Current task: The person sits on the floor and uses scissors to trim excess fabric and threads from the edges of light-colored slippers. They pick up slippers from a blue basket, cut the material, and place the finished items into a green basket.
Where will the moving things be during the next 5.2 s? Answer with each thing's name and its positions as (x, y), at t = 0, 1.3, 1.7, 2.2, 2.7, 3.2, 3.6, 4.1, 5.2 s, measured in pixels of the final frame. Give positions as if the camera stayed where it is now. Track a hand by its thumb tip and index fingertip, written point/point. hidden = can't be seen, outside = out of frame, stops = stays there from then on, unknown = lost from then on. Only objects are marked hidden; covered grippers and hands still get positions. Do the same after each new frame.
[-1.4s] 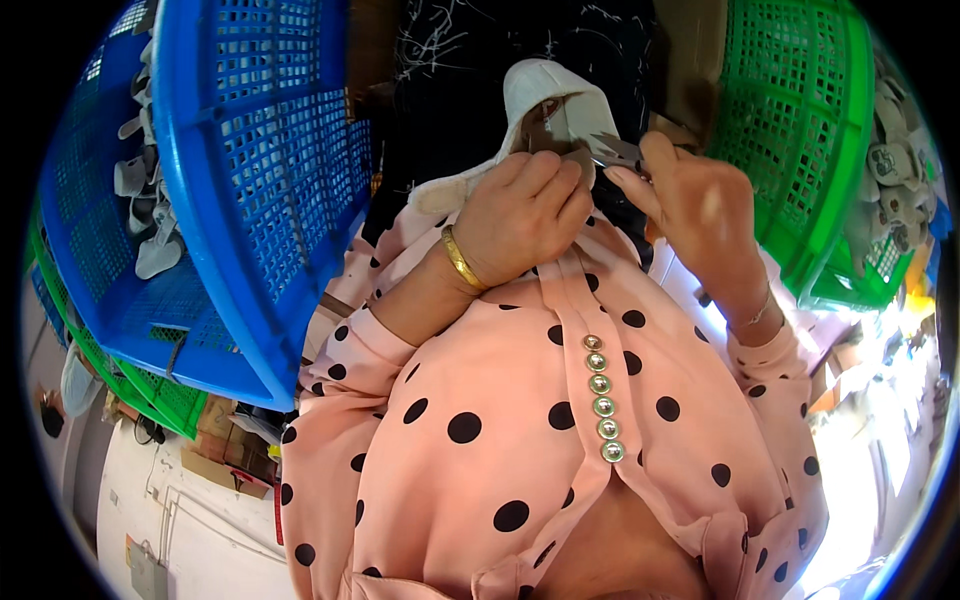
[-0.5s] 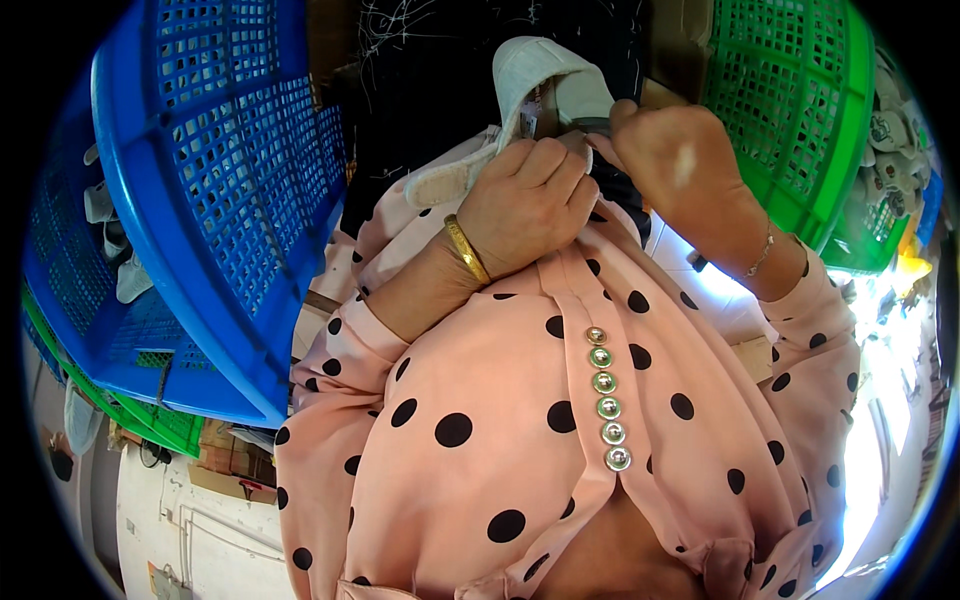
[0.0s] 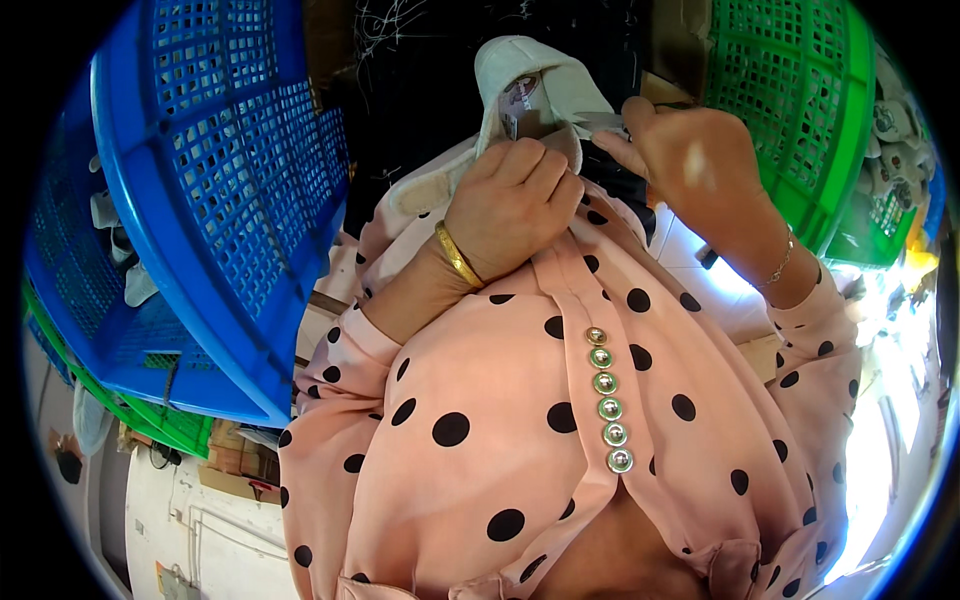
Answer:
light grey strap slipper: (531, 108) (510, 83) (500, 98) hidden hidden hidden hidden hidden hidden
small metal thread scissors: (606, 123) (597, 98) (628, 97) hidden outside outside hidden (643, 52) (608, 97)
light grey strap slipper with cartoon print: hidden hidden hidden hidden (173, 209) (130, 131) (119, 120) (569, 124) (590, 149)
left hand: (549, 189)/(561, 181) (566, 148)/(553, 127) (535, 189)/(525, 186) (160, 259)/(154, 256) (172, 220)/(167, 219) (119, 155)/(135, 160) (120, 279)/(150, 240) outside (564, 82)/(563, 75)
right hand: (609, 147)/(657, 148) (567, 103)/(583, 99) (608, 91)/(599, 94) unknown

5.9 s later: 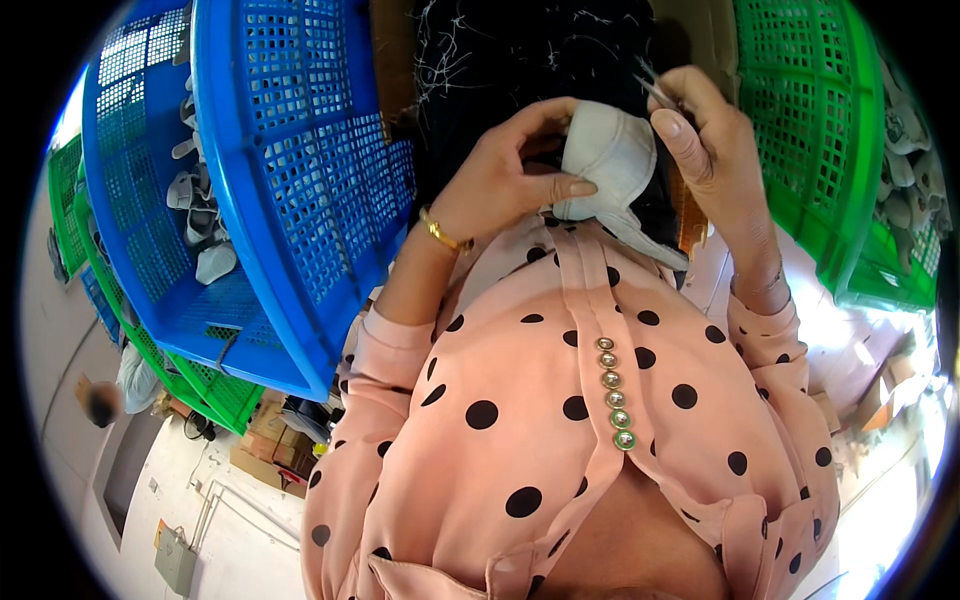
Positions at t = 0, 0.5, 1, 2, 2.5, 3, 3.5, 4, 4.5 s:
small metal thread scissors: (657, 90) (665, 113) (641, 124) (650, 122) (651, 121) (648, 131) (661, 151) (640, 146) (648, 141)
light grey strap slipper with cartoon print: (605, 162) (626, 177) (615, 185) (619, 180) (610, 183) (611, 190) (619, 194) (607, 192) (613, 187)
left hand: (590, 196)/(584, 105) (586, 167)/(588, 150) (560, 117)/(572, 116) (583, 171)/(579, 168) (563, 149)/(573, 141) (611, 149)/(578, 187) (623, 123)/(605, 163) (571, 114)/(568, 138) (561, 209)/(612, 169)
right hand: (630, 124)/(648, 110) (634, 135)/(643, 121) (613, 140)/(644, 139) (620, 136)/(642, 133) (623, 138)/(645, 134) (618, 148)/(639, 131) (658, 170)/(691, 172) (637, 161)/(673, 166) (666, 134)/(667, 158)

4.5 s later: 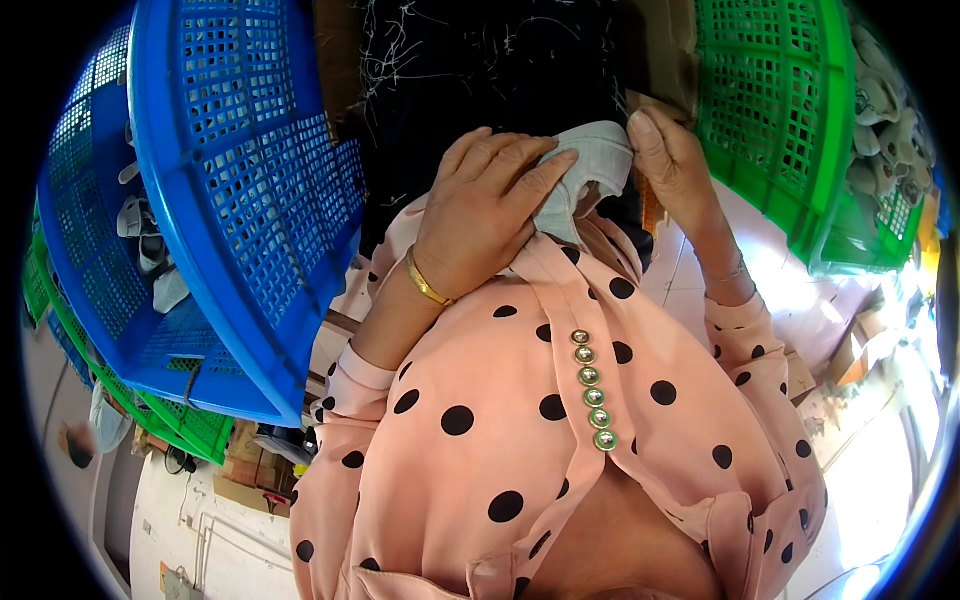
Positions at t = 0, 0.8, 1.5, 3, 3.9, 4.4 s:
small metal thread scissors: (614, 124) (634, 114) (586, 116) (596, 81) (583, 131) (574, 133)
light grey strap slipper with cartoon print: (578, 172) (521, 168) (531, 250) (517, 233) (527, 239) (528, 243)
left hand: (523, 199)/(577, 155) (516, 127)/(497, 115) (521, 179)/(522, 174) (419, 125)/(422, 115) (514, 144)/(516, 154) (514, 156)/(523, 165)
right hand: (632, 115)/(631, 140) (583, 125)/(600, 87) (547, 142)/(536, 142) (560, 100)/(552, 135) (569, 156)/(638, 147) (572, 147)/(622, 141)

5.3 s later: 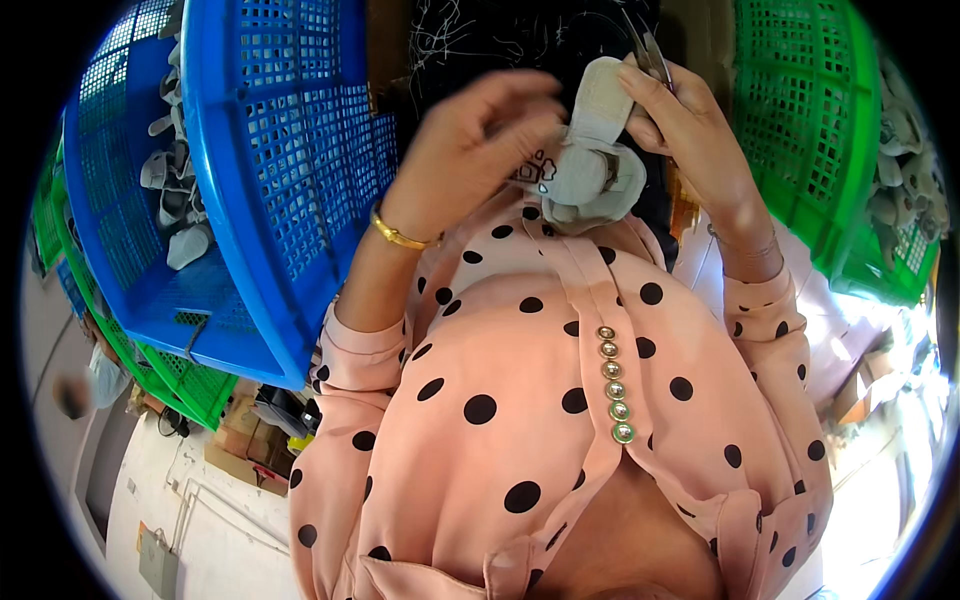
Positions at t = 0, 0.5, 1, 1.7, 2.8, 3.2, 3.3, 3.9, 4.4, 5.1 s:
small metal thread scissors: (650, 57) (640, 47) (629, 114) (605, 150) (604, 161) (609, 158) stops
light grey strap slipper with cartoon print: (579, 172) (575, 176) (549, 227) (554, 230) (560, 231) stops
left hand: (539, 120)/(549, 90) (560, 149)/(561, 129) (550, 180)/(549, 172) (557, 182)/(559, 171) (565, 188)/(563, 173) (566, 191)/(569, 174) (567, 192)/(569, 175) (565, 190)/(567, 173) (568, 193)/(571, 176) (569, 197)/(571, 170)
right hand: (620, 68)/(619, 100) (610, 56)/(604, 78) (605, 138)/(644, 117) (601, 170)/(654, 150) (602, 180)/(656, 163) (609, 181)/(668, 164) (614, 180)/(668, 163) (616, 175)/(669, 156) (612, 176)/(665, 161) (625, 180)/(675, 170)

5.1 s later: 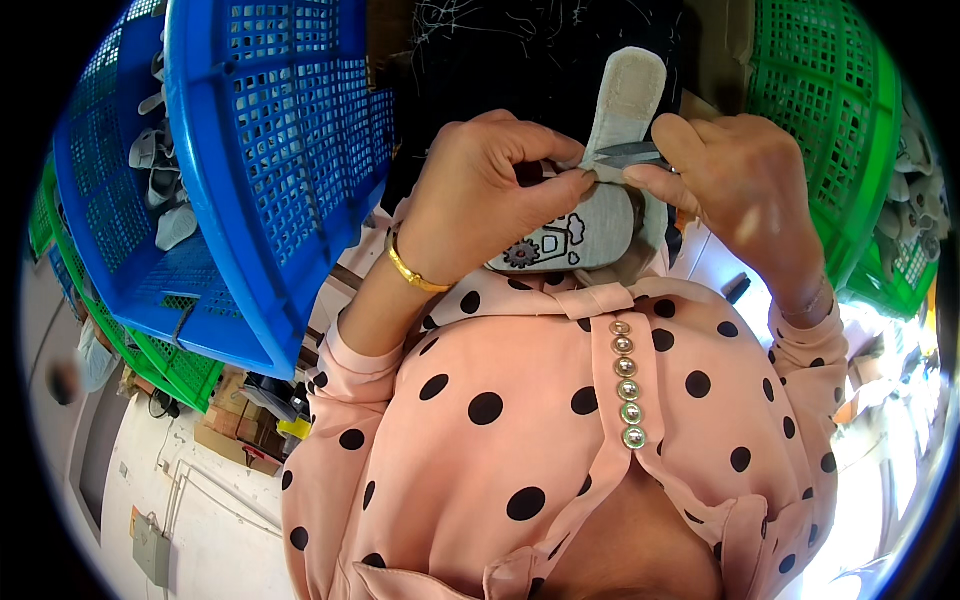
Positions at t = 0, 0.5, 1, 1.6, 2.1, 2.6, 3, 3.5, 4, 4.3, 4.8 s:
small metal thread scissors: (633, 153) (638, 150) (672, 74) (699, 36) outside (738, 8) (755, 35) (655, 64) (629, 93) (622, 89) (650, 53)
light grey strap slipper with cartoon print: (578, 225) (580, 224) (592, 202) (606, 152) (603, 66) outside (622, 106) (574, 183) (563, 167) (559, 165) (564, 173)
left hand: (581, 187)/(585, 158) (581, 192)/(587, 164) (572, 145)/(568, 138) (581, 118)/(589, 90) (568, 47)/(565, 16) outside (611, 107)/(587, 83) (572, 121)/(578, 138) (556, 104)/(560, 129) (555, 103)/(555, 128) (569, 119)/(567, 144)
right hand: (642, 173)/(696, 168) (648, 162)/(693, 153) (633, 86)/(612, 102) (653, 41)/(628, 57) outside unknown

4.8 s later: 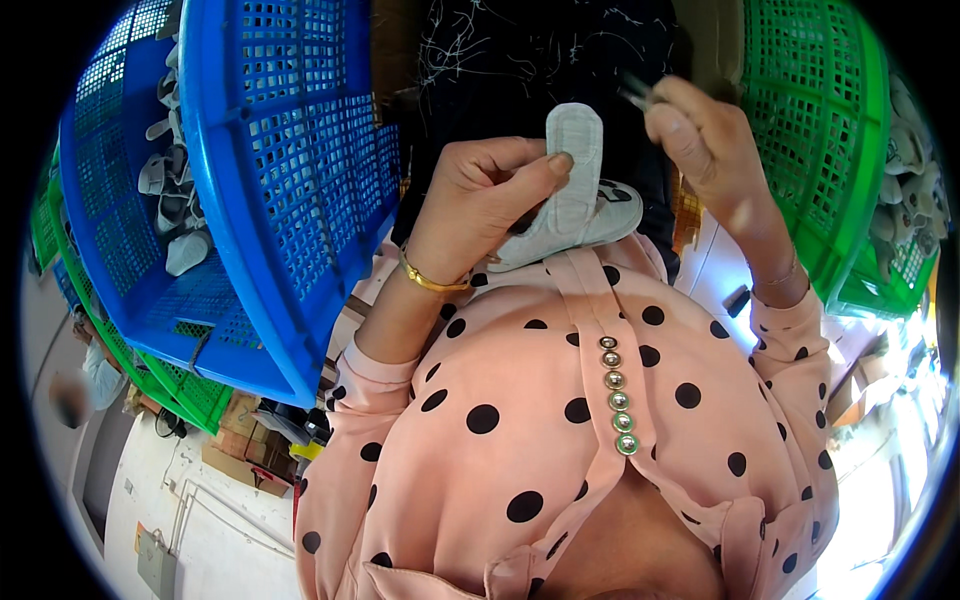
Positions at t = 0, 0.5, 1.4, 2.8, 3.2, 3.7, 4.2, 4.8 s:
small metal thread scissors: (641, 94) (616, 105) (624, 97) (583, 147) (572, 148) (608, 138) (645, 106) (687, 83)
light grey strap slipper with cartoon print: (564, 214) (587, 191) (547, 181) (567, 180) (562, 184) (552, 179) (552, 159) (583, 114)
left hand: (567, 164)/(566, 186) (571, 170)/(575, 146) (416, 104)/(410, 79) (542, 140)/(522, 139) (542, 141)/(521, 140) (511, 140)/(499, 126) (541, 153)/(529, 136) (557, 207)/(581, 178)
right hand: (631, 128)/(657, 132) (589, 121)/(591, 146) (593, 106)/(590, 128) (579, 166)/(627, 150) (571, 165)/(616, 151) (571, 149)/(583, 149) (651, 117)/(667, 101) (651, 97)/(642, 74)

